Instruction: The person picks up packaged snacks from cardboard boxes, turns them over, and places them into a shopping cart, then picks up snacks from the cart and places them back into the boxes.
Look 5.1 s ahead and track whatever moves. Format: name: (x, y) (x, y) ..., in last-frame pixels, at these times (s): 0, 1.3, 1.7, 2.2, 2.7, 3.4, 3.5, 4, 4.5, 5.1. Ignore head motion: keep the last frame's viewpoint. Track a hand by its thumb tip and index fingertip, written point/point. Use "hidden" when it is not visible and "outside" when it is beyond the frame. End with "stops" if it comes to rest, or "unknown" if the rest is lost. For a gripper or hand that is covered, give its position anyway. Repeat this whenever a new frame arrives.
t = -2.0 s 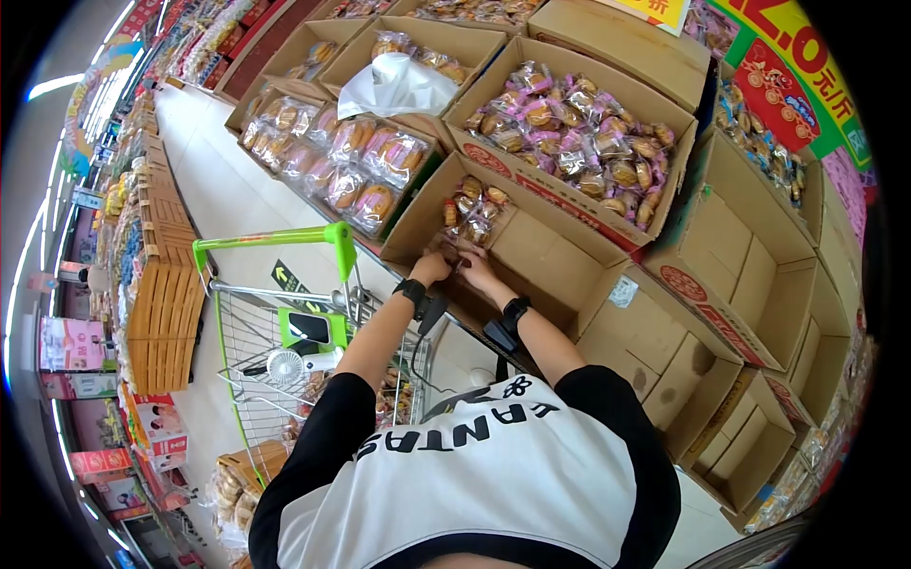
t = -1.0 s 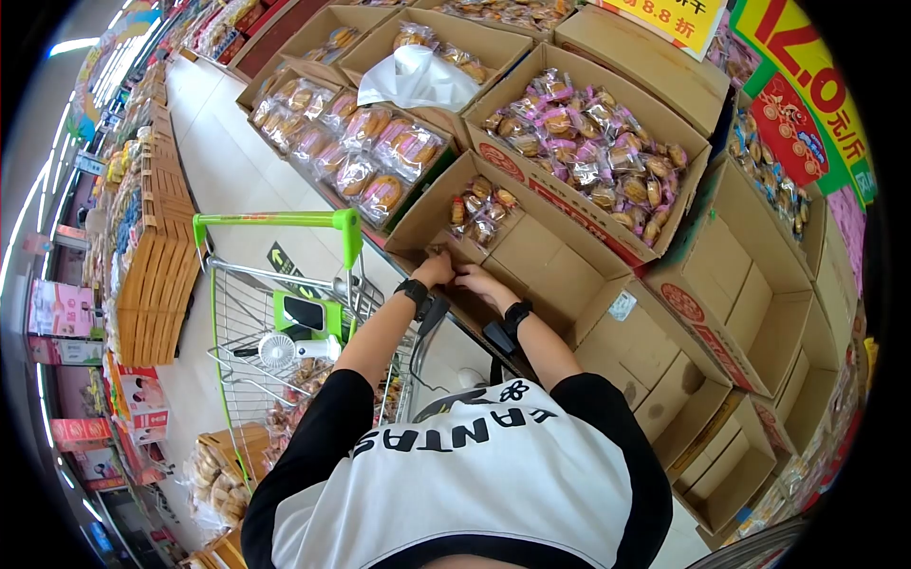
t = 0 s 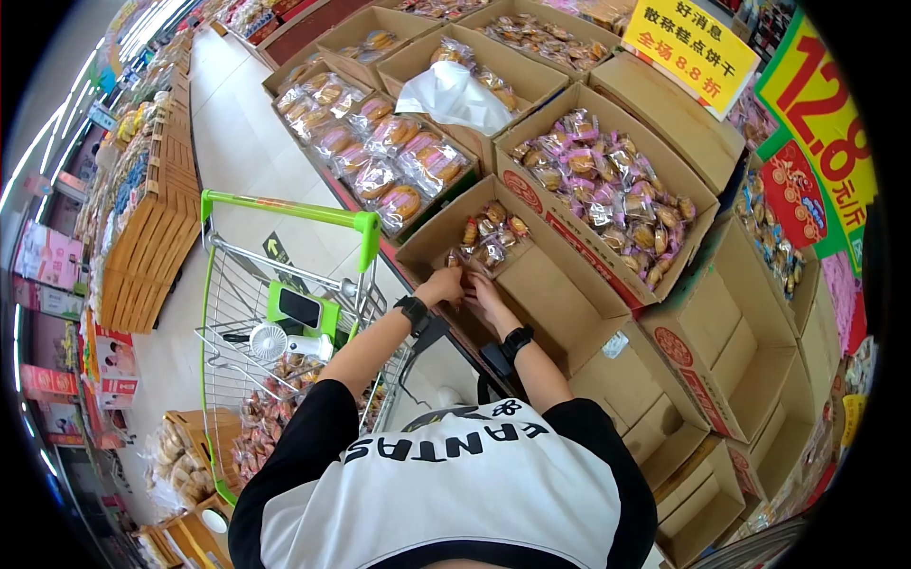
red-wrapped pastry packets: (464, 266) (372, 365) (328, 396) (283, 448) (292, 485) hidden hidden hidden hidden hidden
left hand: (461, 295)/(457, 276) (360, 391)/(348, 361) (318, 411)/(293, 378) (279, 454)/(261, 444) (287, 495)/(288, 489) (263, 539)/(258, 534) (273, 533)/(266, 526) (273, 493)/(273, 485) (267, 455)/(269, 447) (311, 396)/(318, 386)
right hand: (471, 273)/(465, 269) (397, 346)/(389, 326) (350, 400)/(344, 381) (292, 447)/(284, 434) (278, 484)/(285, 477) (250, 501)/(230, 482) (261, 494)/(247, 481) (283, 484)/(282, 481) (282, 453)/(278, 449) (316, 376)/(310, 371)

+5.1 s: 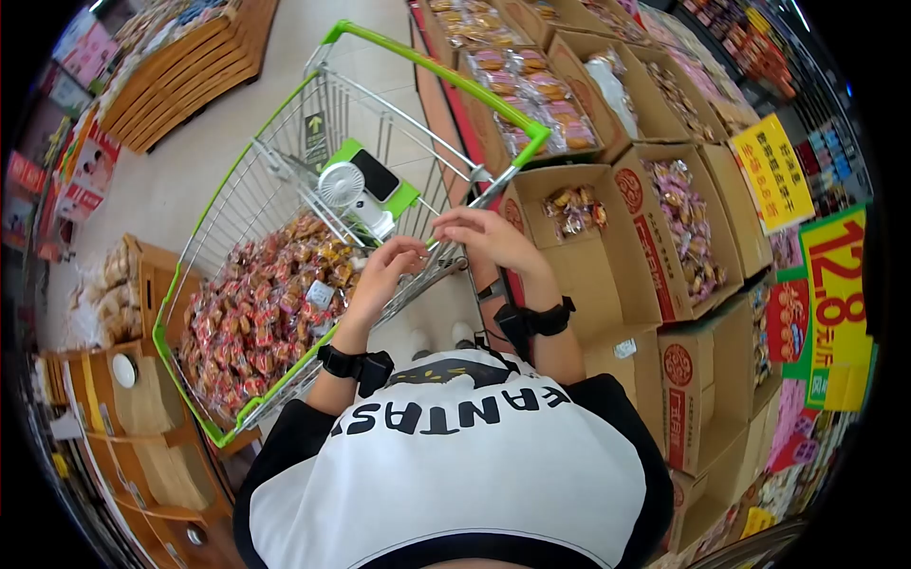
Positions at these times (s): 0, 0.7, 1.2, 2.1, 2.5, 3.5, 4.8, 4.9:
red-wrapped pastry packets: (564, 218) (564, 218) (564, 218) (568, 209) (579, 212) (563, 199) (321, 273) (304, 285)
left hand: (411, 251)/(423, 245) (550, 239)/(557, 242) (572, 222)/(575, 213) (564, 217)/(563, 200) (571, 209)/(574, 202) (535, 201)/(542, 193) (334, 296)/(305, 277) (316, 306)/(289, 294)
right hand: (449, 229)/(435, 223) (608, 222)/(600, 217) (590, 232)/(584, 227) (571, 224)/(566, 219) (600, 227)/(595, 221) (592, 205)/(583, 197) (332, 277)/(335, 257) (313, 290)/(315, 269)

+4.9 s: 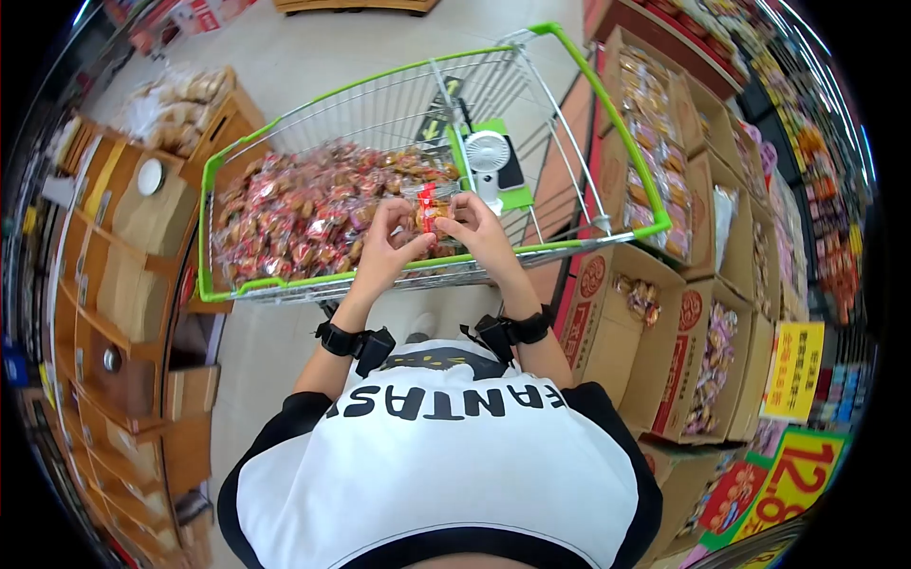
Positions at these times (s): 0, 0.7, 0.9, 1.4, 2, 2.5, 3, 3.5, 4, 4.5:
red-wrapped pastry packets: (428, 211) (313, 263) (283, 239) hidden hidden hidden hidden hidden hidden hidden
left hand: (429, 236)/(410, 208) (310, 265)/(305, 261) (281, 245)/(280, 242) (276, 243)/(279, 234) (368, 221)/(371, 215) (462, 221)/(469, 213) (540, 252)/(546, 255) (594, 288)/(599, 291) (639, 316)/(640, 317) (639, 311)/(641, 308)
right hand: (438, 221)/(448, 205) (319, 249)/(323, 251) (288, 232)/(290, 233) (302, 209)/(298, 200) (372, 216)/(365, 211) (476, 215)/(468, 207) (592, 242)/(584, 232) (664, 296)/(658, 290) (678, 343)/(672, 338) (656, 331)/(652, 329)

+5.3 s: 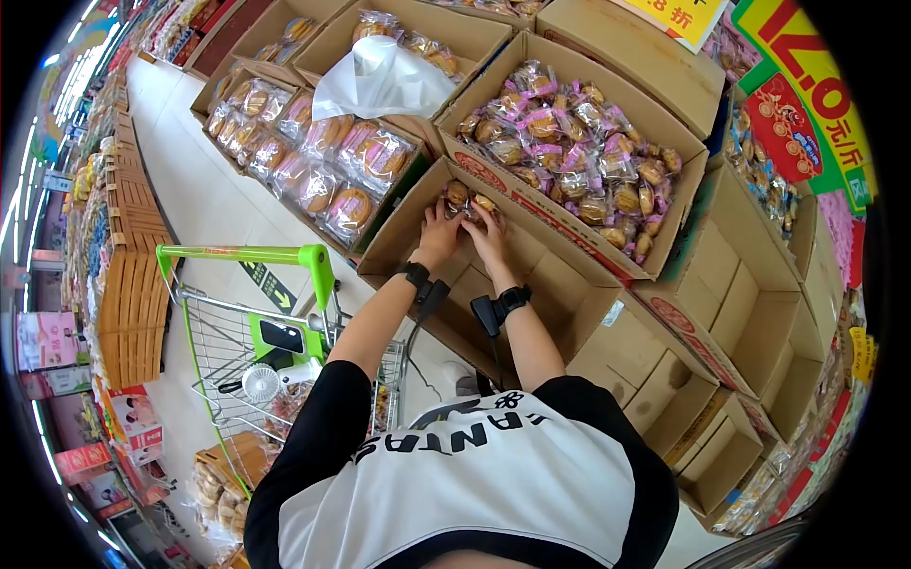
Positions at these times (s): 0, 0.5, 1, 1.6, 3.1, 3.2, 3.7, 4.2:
red-wrapped pastry packets: (467, 206) (468, 207) (468, 205) (453, 211) (290, 400) (285, 410) (269, 468) (285, 509)
left hand: (456, 234)/(461, 212) (450, 231)/(459, 211) (454, 229)/(460, 210) (428, 222)/(428, 203) (283, 431)/(268, 420) (279, 443)/(264, 434) (268, 489)/(258, 483) (292, 522)/(278, 522)
right hand: (462, 218)/(473, 200) (462, 219)/(474, 197) (467, 224)/(473, 194) (467, 221)/(472, 192) (298, 427)/(267, 383) (292, 433)/(264, 387) (278, 484)/(244, 464) (291, 519)/(254, 498)

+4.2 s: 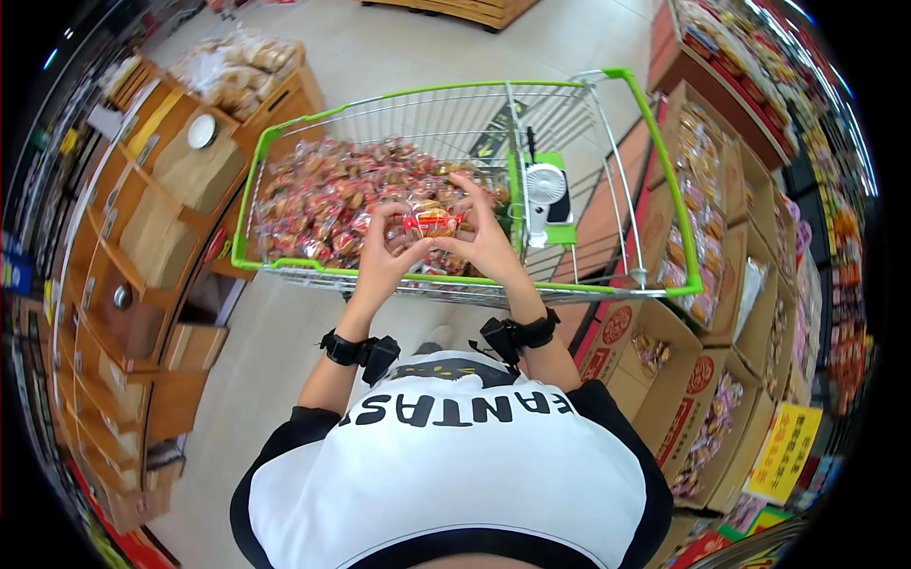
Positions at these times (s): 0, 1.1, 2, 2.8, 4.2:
red-wrapped pastry packets: (431, 220) (282, 176) hidden hidden hidden
left hand: (427, 239)/(409, 207) (260, 208)/(255, 197) (437, 250)/(445, 249) (545, 280)/(554, 279) (640, 378)/(644, 377)
right hand: (436, 239)/(455, 177) (314, 176)/(330, 135) (450, 247)/(443, 242) (559, 283)/(554, 279) (661, 387)/(655, 388)

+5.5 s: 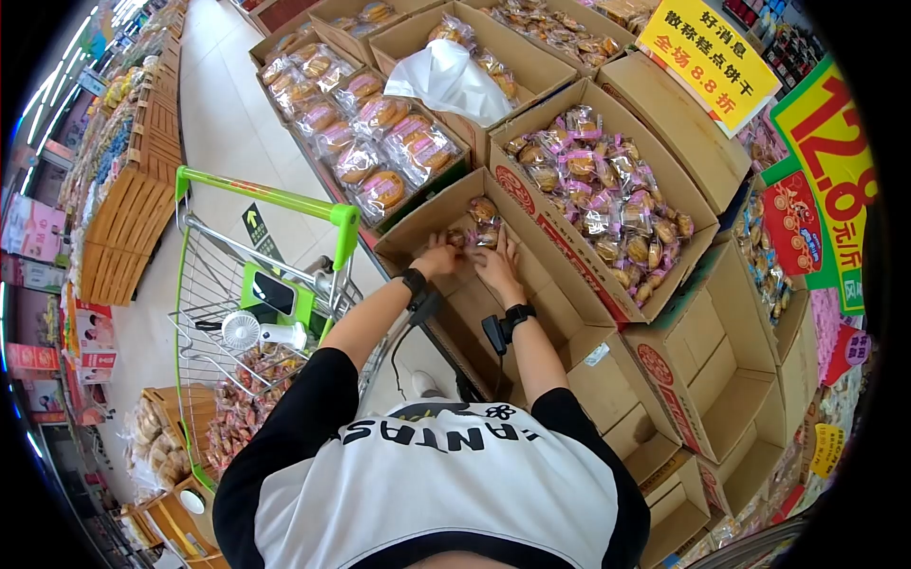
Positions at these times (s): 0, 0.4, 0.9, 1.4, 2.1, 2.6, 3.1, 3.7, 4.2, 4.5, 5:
red-wrapped pastry packets: (471, 238) (468, 236) (467, 242) (472, 245) (421, 268) (340, 317) (281, 373) (224, 427) (223, 486) (255, 497) (207, 517)
left hand: (461, 262)/(464, 250) (458, 258)/(460, 249) (454, 259)/(451, 252) (451, 251)/(441, 237) (405, 281)/(393, 255) (334, 333)/(311, 305) (283, 388)/(258, 360) (243, 440)/(212, 420) (234, 489)/(224, 485) (260, 499)/(260, 494) (219, 523)/(217, 517)
right hand: (477, 263)/(477, 248) (477, 258)/(477, 230) (481, 251)/(485, 234) (492, 248)/(502, 235) (447, 278)/(443, 252) (364, 314)/(361, 300) (302, 372)/(303, 348) (240, 425)/(243, 408) (231, 474)/(228, 463) (257, 489)/(255, 480) (209, 507)/(202, 498)

